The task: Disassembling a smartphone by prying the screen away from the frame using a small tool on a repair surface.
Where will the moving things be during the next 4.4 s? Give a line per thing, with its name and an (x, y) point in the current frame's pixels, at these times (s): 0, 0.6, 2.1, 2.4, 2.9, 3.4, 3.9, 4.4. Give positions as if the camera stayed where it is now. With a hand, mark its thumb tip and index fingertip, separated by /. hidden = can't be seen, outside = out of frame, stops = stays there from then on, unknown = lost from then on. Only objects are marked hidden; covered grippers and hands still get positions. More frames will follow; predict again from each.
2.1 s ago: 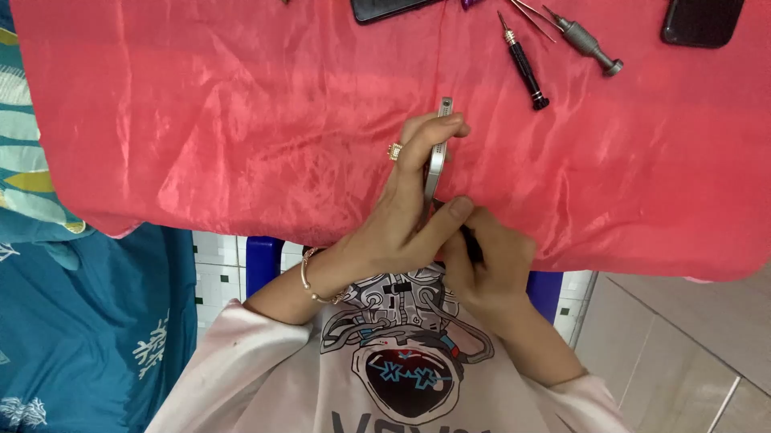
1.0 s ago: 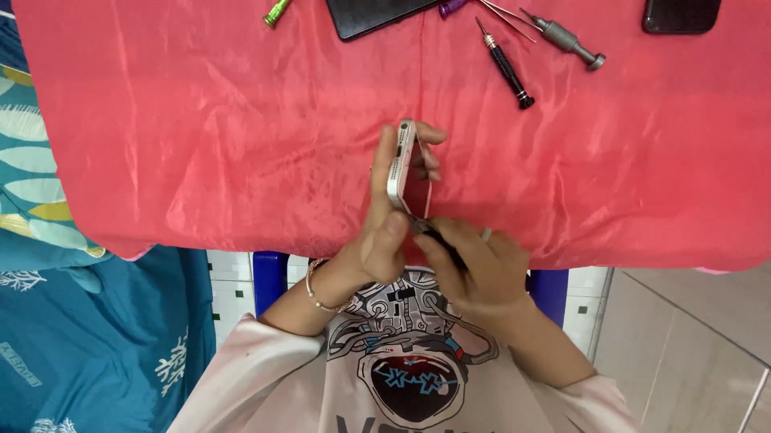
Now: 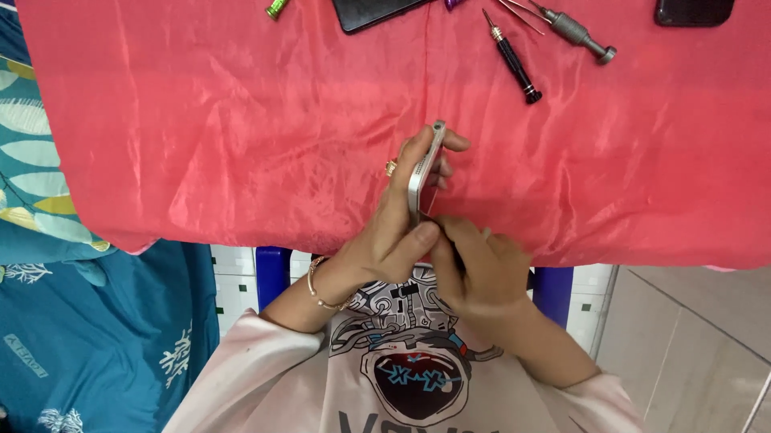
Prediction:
white smartphone: (426, 176) (417, 171) (426, 191) (423, 192) (436, 202) (410, 197) (400, 185) (395, 182)
black-handled pry tool with metal blade: (451, 248) hidden hidden hidden (448, 238) (487, 259) (465, 267) (457, 267)
left hand: (436, 227)/(430, 120) (431, 213)/(412, 127) (432, 230)/(390, 195) (445, 224)/(388, 200) (427, 243)/(411, 199) (371, 200)/(373, 118) (364, 195)/(366, 110) (362, 193)/(363, 112)
right hand: (442, 234)/(439, 218) (438, 229)/(444, 213) (444, 232)/(457, 220) (442, 233)/(454, 224) (454, 243)/(457, 236) (469, 268)/(468, 229) (452, 275)/(451, 246) (443, 270)/(445, 247)

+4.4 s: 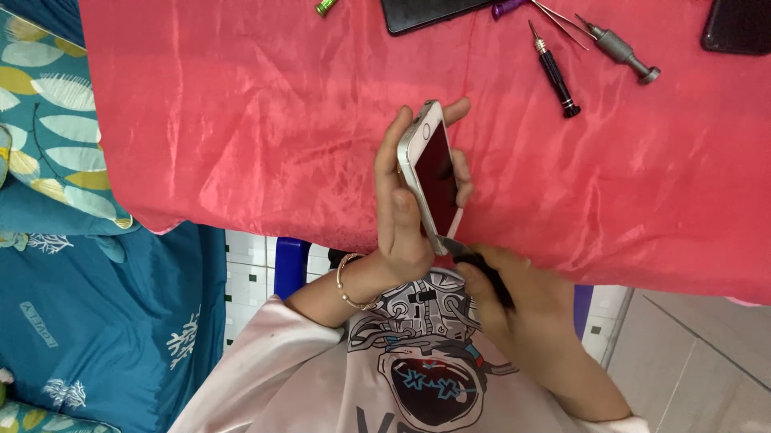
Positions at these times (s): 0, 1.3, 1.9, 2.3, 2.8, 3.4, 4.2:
white smartphone: (432, 179) (418, 186) (415, 188) (428, 186) (431, 191) (438, 189) (455, 199)
black-handled pry tool with metal blade: (482, 271) (457, 256) (462, 256) (473, 262) (462, 258) (476, 267) (491, 266)
left hand: (400, 187)/(407, 108) (397, 216)/(367, 151) (396, 222)/(357, 161) (411, 211)/(388, 144) (417, 222)/(387, 163) (427, 218)/(407, 155) (443, 233)/(437, 176)
right hand: (467, 272)/(471, 250) (459, 252)/(466, 233) (473, 258)/(472, 234) (456, 258)/(465, 226) (467, 256)/(469, 233) (456, 262)/(465, 228) (469, 254)/(479, 226)

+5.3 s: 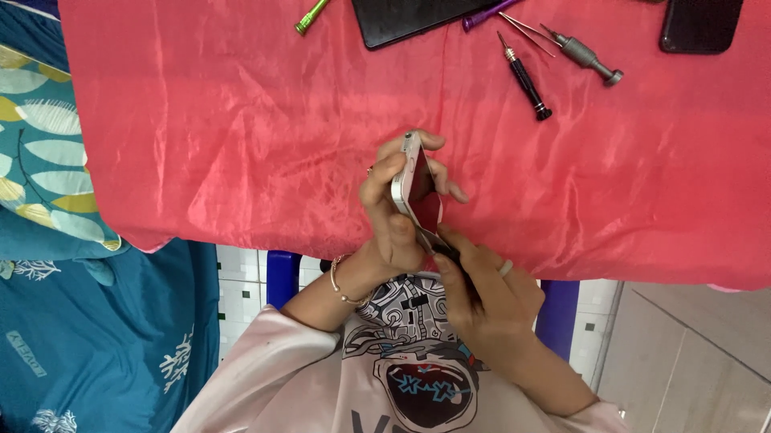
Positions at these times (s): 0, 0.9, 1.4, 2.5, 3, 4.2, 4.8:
black-handled pry tool with metal blade: (457, 263) (442, 257) (458, 264) (465, 270) (455, 261) (448, 250) (459, 255)
left hand: (405, 212)/(402, 160) (403, 229)/(385, 177) (402, 224)/(392, 165) (408, 223)/(399, 167) (408, 219)/(403, 165) (435, 229)/(416, 162) (434, 229)/(418, 173)

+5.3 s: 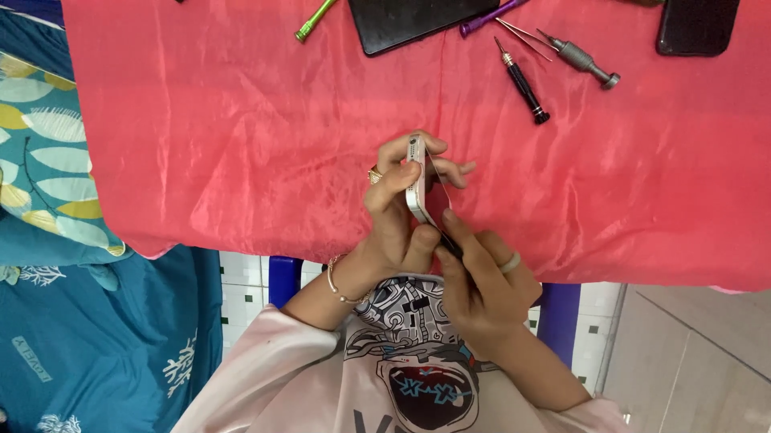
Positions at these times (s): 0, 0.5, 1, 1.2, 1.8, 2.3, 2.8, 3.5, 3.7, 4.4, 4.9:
white smartphone: (428, 189) (425, 190) (429, 196) (425, 195) (425, 193) (424, 189) (425, 195) (423, 205) (423, 203) (424, 184) (438, 184)
black-handled pry tool with metal blade: (454, 250) (459, 254) (449, 253) (450, 253) (468, 258) (452, 245) (438, 245) (457, 255) (454, 253) (483, 244) (452, 257)
left hand: (440, 227)/(416, 171) (438, 226)/(414, 172) (434, 235)/(406, 183) (429, 230)/(404, 180) (437, 228)/(414, 177) (431, 223)/(419, 170) (426, 222)/(407, 174) (456, 242)/(407, 172) (457, 228)/(400, 172) (452, 242)/(431, 206) (378, 155)/(425, 131)
right hand: (446, 246)/(450, 218) (446, 248)/(450, 215) (451, 251)/(450, 223) (443, 254)/(447, 224) (449, 249)/(459, 220) (445, 233)/(446, 217) (448, 232)/(438, 217) (452, 245)/(459, 212) (451, 240)/(452, 212) (429, 237)/(461, 198) (444, 222)/(452, 213)

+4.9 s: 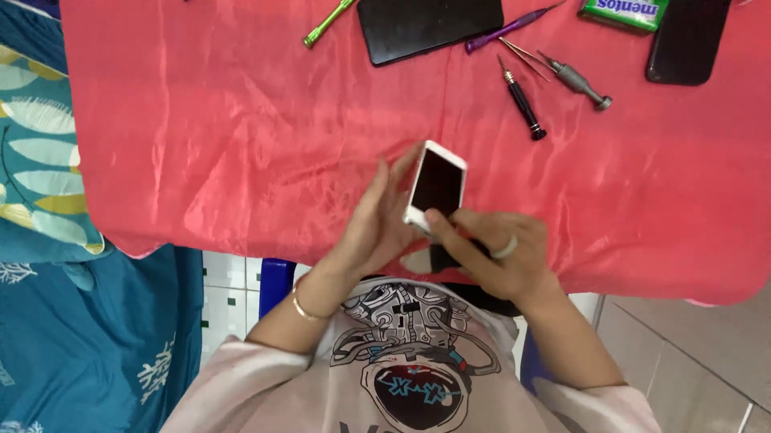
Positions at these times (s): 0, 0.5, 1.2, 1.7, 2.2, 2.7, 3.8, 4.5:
white smartphone: (437, 188) (384, 146) (337, 188) (352, 213) (358, 181) (369, 215) (353, 238) (316, 235)
black-handled pry tool with metal blade: (451, 256) (471, 235) (459, 301) (461, 297) (488, 287) (478, 302) (457, 300) (453, 291)
left hand: (383, 159)/(423, 140) (311, 122)/(339, 44) (222, 208)/(220, 57) (242, 239)/(244, 50) (185, 169)/outside unknown
right hand: (442, 224)/(451, 214) (475, 244)/(472, 223) (461, 291)/(450, 251) (461, 285)/(440, 244) (470, 277)/(469, 255) (474, 280)/(462, 289) (470, 270)/(455, 280) (453, 265)/(447, 280)

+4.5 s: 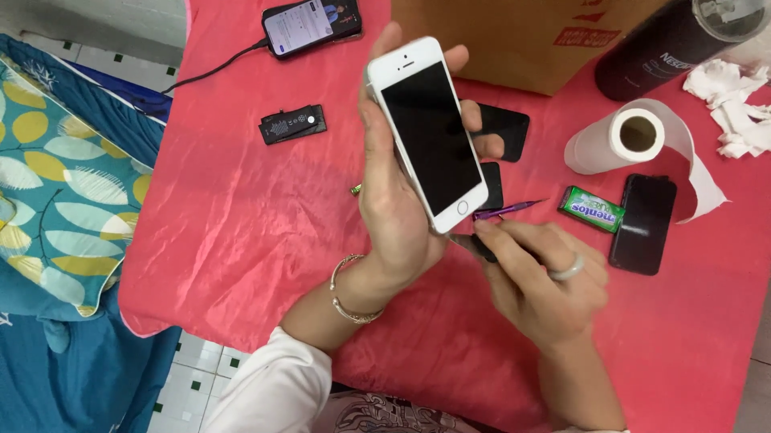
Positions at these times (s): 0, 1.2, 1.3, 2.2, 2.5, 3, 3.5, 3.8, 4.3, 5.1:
white smartphone: (429, 135) (442, 143) (434, 141) (412, 153) (437, 145) (469, 145) (464, 144) (448, 138) stops
black-handled pry tool with metal blade: (484, 248) (484, 253) (484, 250) (489, 247) (500, 253) (508, 260) (509, 256) (499, 238) (507, 231) (506, 244)
left hand: (363, 106)/(390, 33) (402, 174)/(412, 78) (395, 172)/(390, 76) (370, 201)/(332, 108) (398, 180)/(384, 76) (434, 155)/(451, 65) (423, 172)/(442, 78) (413, 158)/(398, 73) (426, 165)/(394, 78) (412, 146)/(407, 61)
right hand: (483, 234)/(484, 223) (478, 248)/(491, 220) (476, 246)/(494, 222) (477, 241)/(486, 224) (477, 252)/(481, 235) (479, 247)/(489, 232) (478, 247)/(486, 227) (487, 227)/(501, 212) (494, 224)/(508, 205) (492, 234)/(503, 221)

